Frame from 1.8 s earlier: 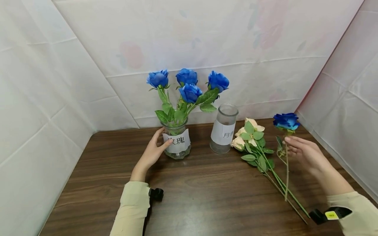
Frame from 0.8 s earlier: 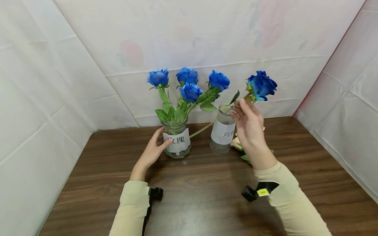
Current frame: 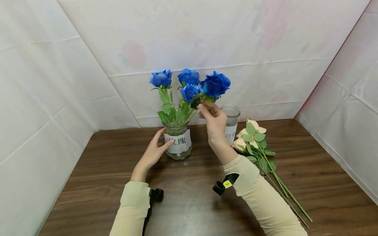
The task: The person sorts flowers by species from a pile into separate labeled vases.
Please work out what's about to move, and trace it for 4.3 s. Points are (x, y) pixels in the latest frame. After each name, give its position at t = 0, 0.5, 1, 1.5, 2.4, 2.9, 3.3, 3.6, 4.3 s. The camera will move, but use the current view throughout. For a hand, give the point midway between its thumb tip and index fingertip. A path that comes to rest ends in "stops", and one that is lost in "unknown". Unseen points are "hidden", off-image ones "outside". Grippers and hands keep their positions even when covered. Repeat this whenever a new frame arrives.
dark blue rose: (211, 94) (194, 103) stops
left hand: (164, 133) (165, 133) (161, 133) (154, 139) (160, 145) (200, 142) (213, 128) (211, 120) (214, 122)
right hand: (194, 105) (188, 117) (211, 126) (239, 133) (275, 134) (288, 131) (297, 129) (299, 130) (285, 138)

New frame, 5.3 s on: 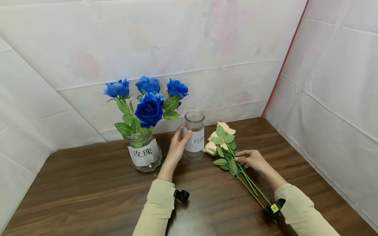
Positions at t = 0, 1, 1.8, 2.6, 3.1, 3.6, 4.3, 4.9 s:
leafy peach rose: (229, 147) (238, 139) (247, 92) (247, 61) (224, 87) (218, 91) (214, 92) (214, 92)
right hand: (231, 158) (240, 151) (238, 116) (223, 83) (211, 101) (203, 107) (213, 116) (234, 137)

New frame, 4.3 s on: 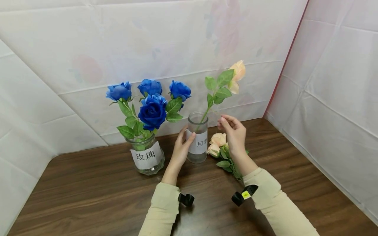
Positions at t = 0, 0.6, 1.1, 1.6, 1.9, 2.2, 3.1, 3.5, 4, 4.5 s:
large peach rose: (227, 153) (227, 153) (227, 153) (227, 153) (234, 157) (236, 154) (269, 113) (278, 93) (256, 75) (251, 79)
right hand: (216, 117) (237, 138) (246, 159) (246, 174) (245, 176) (247, 173) (253, 132) (253, 105) (232, 89) (228, 90)

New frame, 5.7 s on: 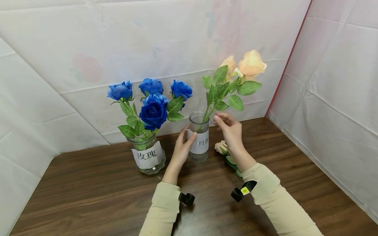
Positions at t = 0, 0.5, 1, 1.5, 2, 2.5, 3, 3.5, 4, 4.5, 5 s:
small peach rosebud: (232, 162) (232, 162) (232, 162) (232, 162) (234, 164) (245, 154) (261, 126) (281, 109) (277, 94) (264, 83) (239, 89)
right hand: (211, 115) (226, 134) (237, 158) (244, 175) (243, 180) (248, 170) (253, 144) (258, 119) (251, 99) (235, 94) (220, 103)

